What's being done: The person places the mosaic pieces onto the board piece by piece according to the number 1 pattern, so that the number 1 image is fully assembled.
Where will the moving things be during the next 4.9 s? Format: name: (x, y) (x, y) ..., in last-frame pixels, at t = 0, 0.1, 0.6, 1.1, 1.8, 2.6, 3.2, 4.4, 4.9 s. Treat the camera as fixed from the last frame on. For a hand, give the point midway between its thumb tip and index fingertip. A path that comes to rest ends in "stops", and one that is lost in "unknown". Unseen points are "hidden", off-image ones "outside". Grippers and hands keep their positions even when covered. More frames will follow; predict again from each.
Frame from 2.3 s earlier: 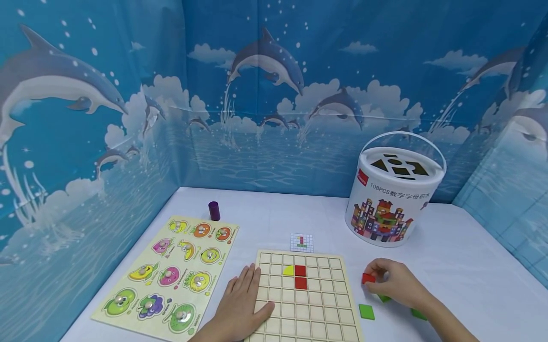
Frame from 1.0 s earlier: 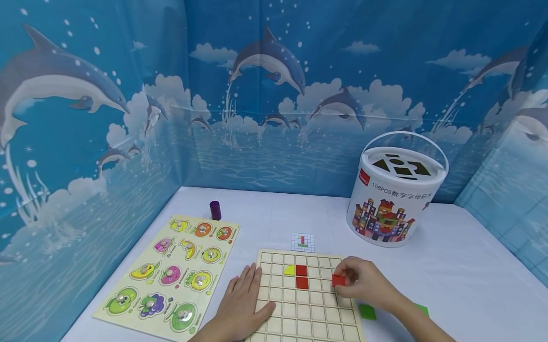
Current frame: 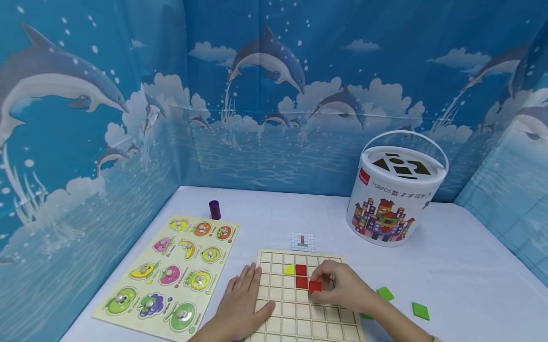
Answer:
red square mosaic tile: (315, 287) (314, 288) (307, 289) (303, 290) (302, 295) stops
right hand: (319, 290) (318, 291) (311, 292) (306, 292) (306, 297) (307, 297) (314, 297) (353, 289) (372, 286)

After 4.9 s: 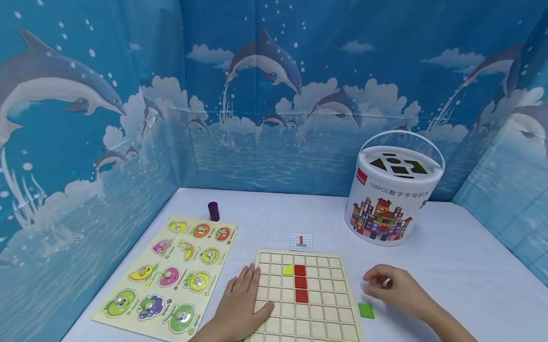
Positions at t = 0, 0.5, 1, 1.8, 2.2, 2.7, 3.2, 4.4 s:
green square mosaic tile: (383, 293) (383, 293) (384, 294) (389, 291) (389, 291) (378, 292) (364, 292) (328, 285)
right hand: (370, 285) (382, 287) (386, 294) (390, 292) (390, 289) (381, 287) (367, 285) (334, 281)

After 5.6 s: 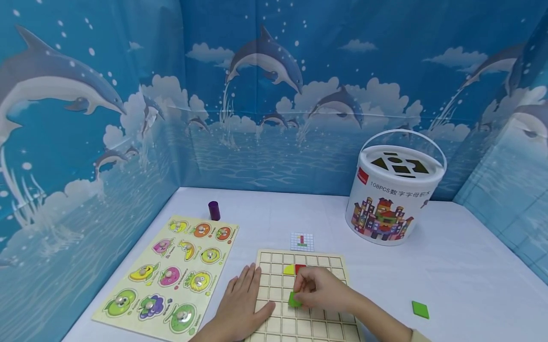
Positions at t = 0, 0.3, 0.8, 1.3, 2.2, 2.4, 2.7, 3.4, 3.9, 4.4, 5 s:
green square mosaic tile: (295, 299) (291, 305) (289, 309) stops
right hand: (303, 297) (298, 302) (295, 307) (295, 309) (304, 306) (313, 303) (331, 296) (358, 291) (373, 285) (393, 284) (415, 287)

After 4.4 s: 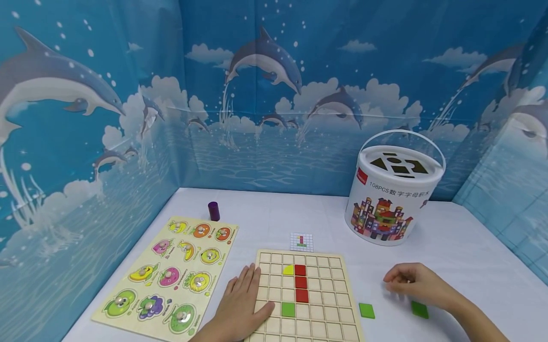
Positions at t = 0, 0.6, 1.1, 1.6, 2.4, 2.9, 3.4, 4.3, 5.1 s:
green square mosaic tile: (420, 309) (420, 309) (418, 309) (417, 305) (398, 295) (380, 294) (365, 292) (331, 292) (308, 302)
right hand: (392, 284) (414, 288) (421, 304) (421, 303) (400, 292) (382, 290) (368, 288) (336, 290) (312, 299)

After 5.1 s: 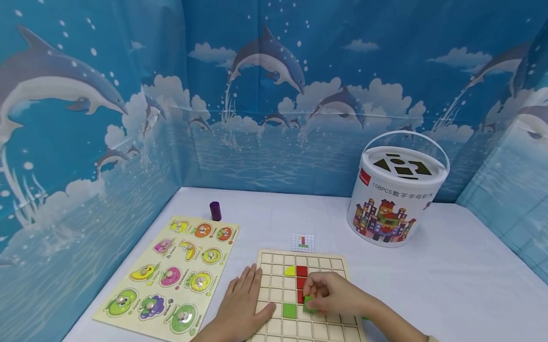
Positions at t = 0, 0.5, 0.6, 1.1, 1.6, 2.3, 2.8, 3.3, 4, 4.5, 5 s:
right hand: (314, 301) (308, 306) (308, 307) (308, 311) (307, 311) (310, 312) (321, 311) (340, 302) (361, 293) (371, 306) (373, 310)

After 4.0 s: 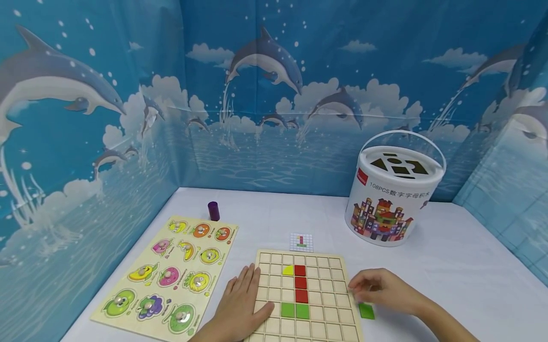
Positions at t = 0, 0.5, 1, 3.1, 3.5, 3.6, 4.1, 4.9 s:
green square mosaic tile: (366, 312) (366, 312) (366, 310) (329, 305) (318, 304) (317, 306) (317, 310) hidden
right hand: (359, 292) (369, 304) (370, 309) (333, 296) (323, 298) (322, 299) (324, 305) unknown

